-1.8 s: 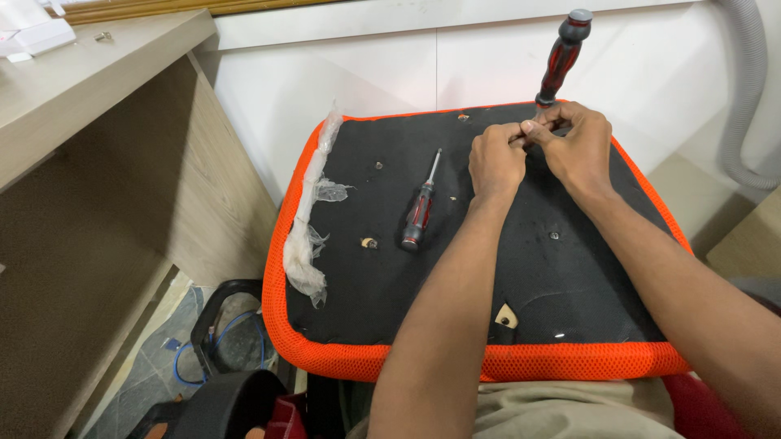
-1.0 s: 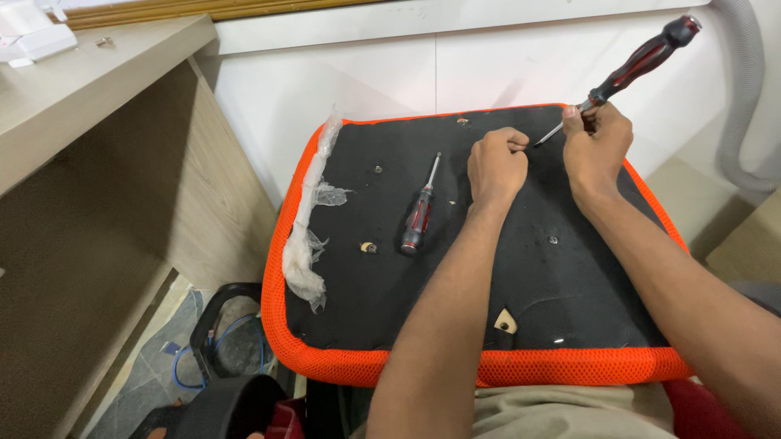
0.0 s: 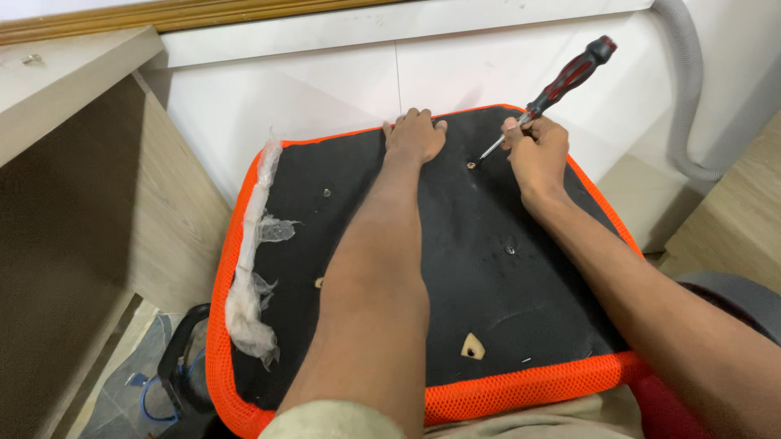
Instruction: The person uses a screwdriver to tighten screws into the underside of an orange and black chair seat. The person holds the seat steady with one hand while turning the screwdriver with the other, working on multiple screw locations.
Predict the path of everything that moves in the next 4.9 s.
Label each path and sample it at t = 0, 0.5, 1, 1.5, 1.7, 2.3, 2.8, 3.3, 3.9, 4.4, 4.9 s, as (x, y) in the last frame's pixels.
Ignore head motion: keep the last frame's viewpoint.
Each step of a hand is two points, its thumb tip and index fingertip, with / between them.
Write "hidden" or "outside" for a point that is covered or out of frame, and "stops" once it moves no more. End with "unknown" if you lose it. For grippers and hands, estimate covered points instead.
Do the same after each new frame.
large red and black screwdriver: (545, 100) (499, 85) (470, 82) (468, 75) (464, 89) (457, 85) (425, 96) (444, 93) (442, 85) stops
orange and black chair seat: (430, 256) (434, 259) (445, 283) stops
left hand: (442, 123)/(427, 116) (415, 118)/(424, 119) (429, 129)/(432, 139) (432, 135)/(442, 134) (431, 147)/(443, 141) (431, 150)/(439, 136) (432, 139)/(432, 137) (432, 146)/(438, 142) (435, 146)/(437, 142) (436, 133)/(437, 129) (429, 142)/(437, 130)
right hand: (508, 121)/(505, 137) (469, 108)/(471, 126) (443, 109)/(446, 126) (444, 109)/(446, 117) (442, 119)/(447, 123) (440, 119)/(444, 122) (424, 124)/(431, 123) (437, 125)/(439, 129) (420, 88)/(431, 90) (407, 75)/(425, 78) (409, 58)/(422, 70)

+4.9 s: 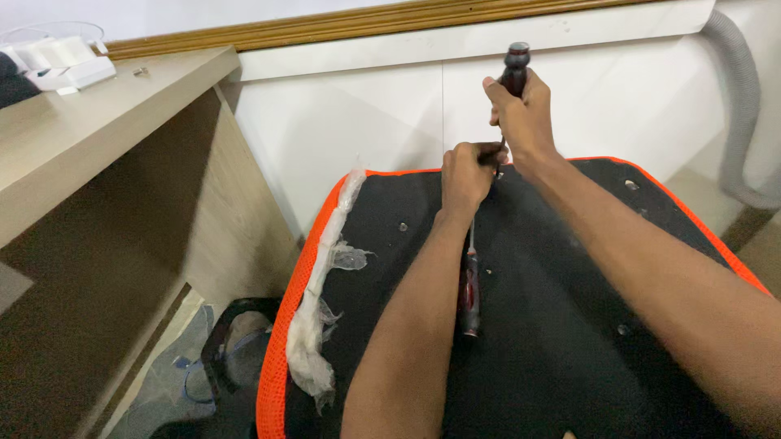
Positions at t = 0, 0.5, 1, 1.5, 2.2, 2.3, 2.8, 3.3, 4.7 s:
right hand: (485, 79)/(496, 91) (479, 89)/(492, 94) (492, 123)/(514, 124) (494, 111)/(492, 110) (498, 136)/(499, 139) (503, 137)/(503, 140) (510, 139)/(502, 146) (497, 142)/(504, 140) (501, 140)/(501, 135)

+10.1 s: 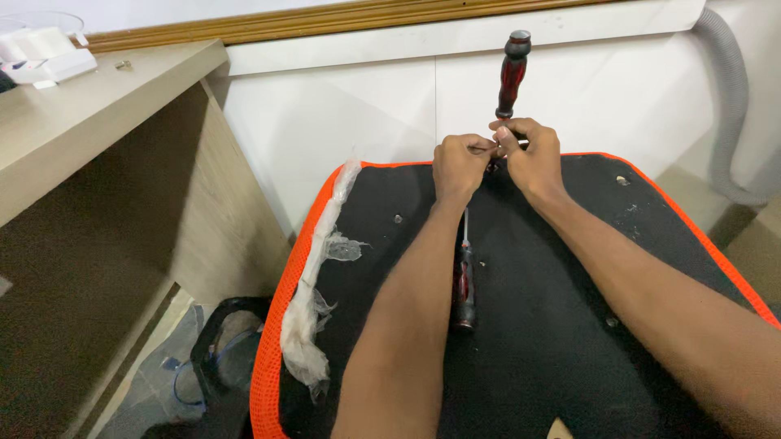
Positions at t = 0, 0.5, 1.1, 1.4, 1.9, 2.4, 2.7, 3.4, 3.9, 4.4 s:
large red and black screwdriver: (506, 101) (516, 97) (498, 106) (514, 98) (515, 99) (526, 100) (509, 97) (514, 100) (487, 105) (510, 97)

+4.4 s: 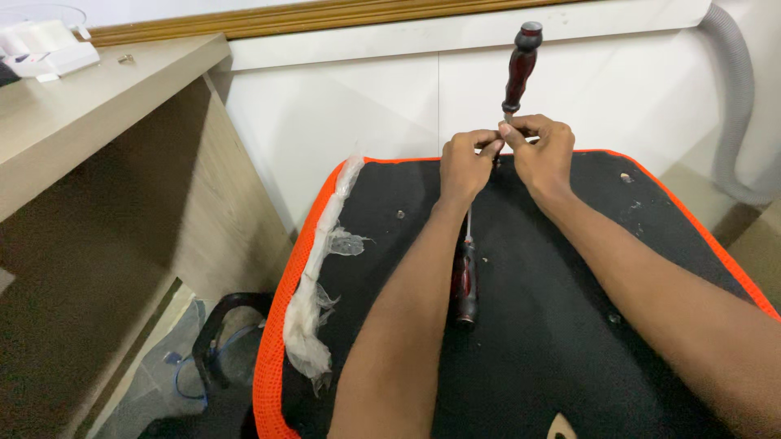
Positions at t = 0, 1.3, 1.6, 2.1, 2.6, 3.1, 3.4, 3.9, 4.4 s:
large red and black screwdriver: (514, 93) (505, 93) (514, 93) (509, 93) (519, 91) (520, 93) (524, 91) (499, 97) (519, 89)

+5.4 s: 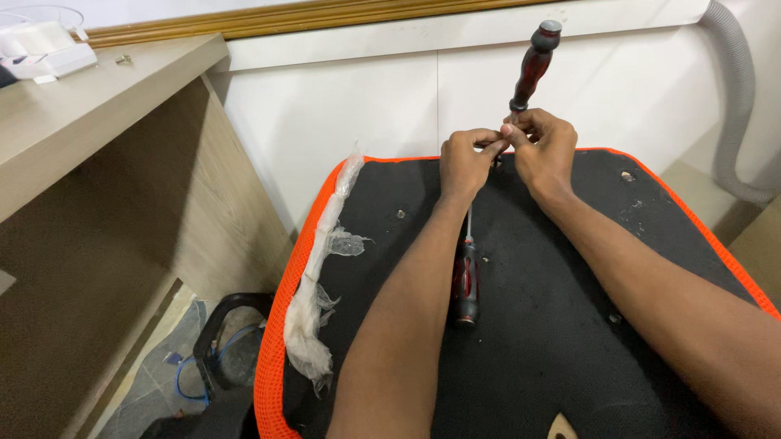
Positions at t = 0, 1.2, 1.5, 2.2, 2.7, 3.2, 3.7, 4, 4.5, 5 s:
large red and black screwdriver: (522, 93) (522, 88) (522, 90) (525, 90) (528, 94) (516, 89) (509, 88) (502, 92) (499, 92) (507, 92)

